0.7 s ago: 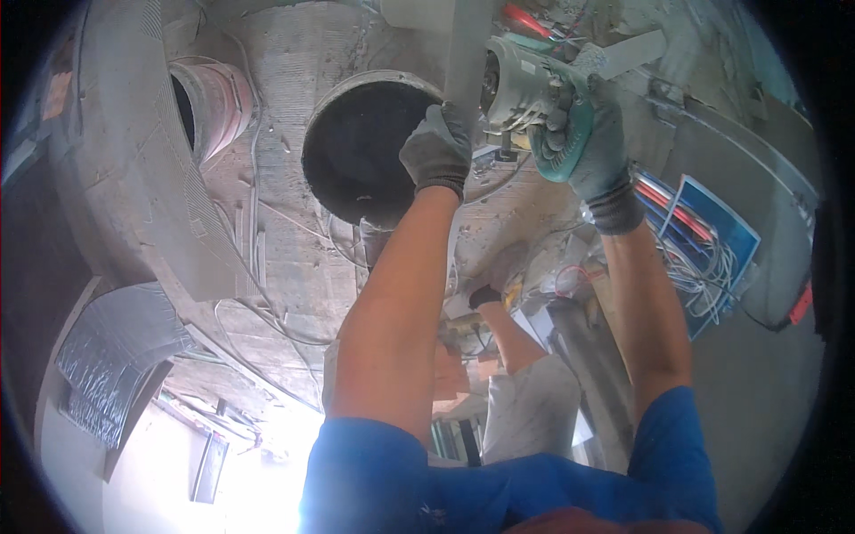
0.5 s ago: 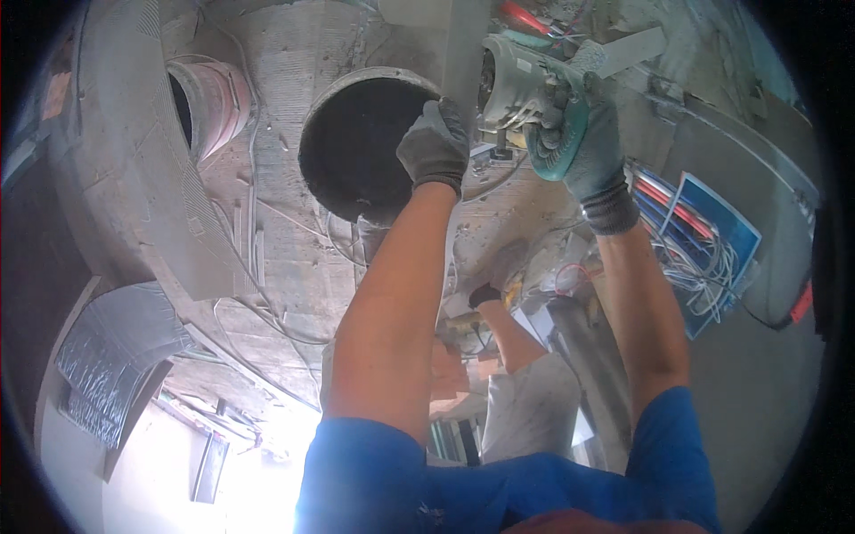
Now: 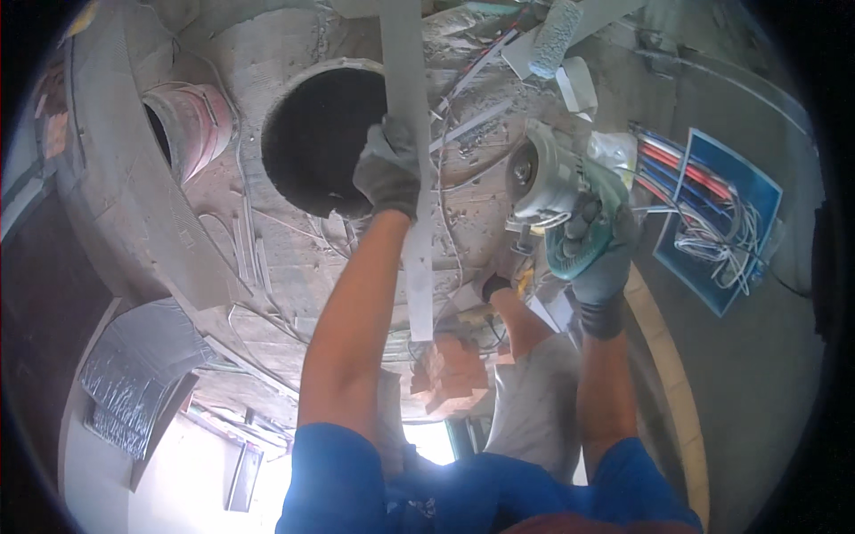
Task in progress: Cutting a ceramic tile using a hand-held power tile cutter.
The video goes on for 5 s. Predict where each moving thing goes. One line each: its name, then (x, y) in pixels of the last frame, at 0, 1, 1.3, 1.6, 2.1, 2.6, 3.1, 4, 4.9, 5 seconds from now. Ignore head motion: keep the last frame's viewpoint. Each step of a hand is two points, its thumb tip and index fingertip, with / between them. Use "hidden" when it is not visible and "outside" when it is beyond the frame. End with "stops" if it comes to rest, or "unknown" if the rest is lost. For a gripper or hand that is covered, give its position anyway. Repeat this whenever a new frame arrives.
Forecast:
long narrow gray tile strip: (409, 113) (417, 72) (420, 63) (417, 67) (419, 61) (420, 58) (417, 60) (416, 55) stops
green-handled power tile cutter: (561, 194) (535, 18) outside outside outside outside outside (473, 6) outside outside
left hand: (398, 119)/(393, 138) (406, 80)/(408, 99) (409, 77)/(408, 93) (405, 76)/(409, 92) (406, 73)/(413, 89) (410, 71)/(414, 83) stops
right hand: (626, 203)/(592, 199) outside outside outside outside outside outside outside outside outside

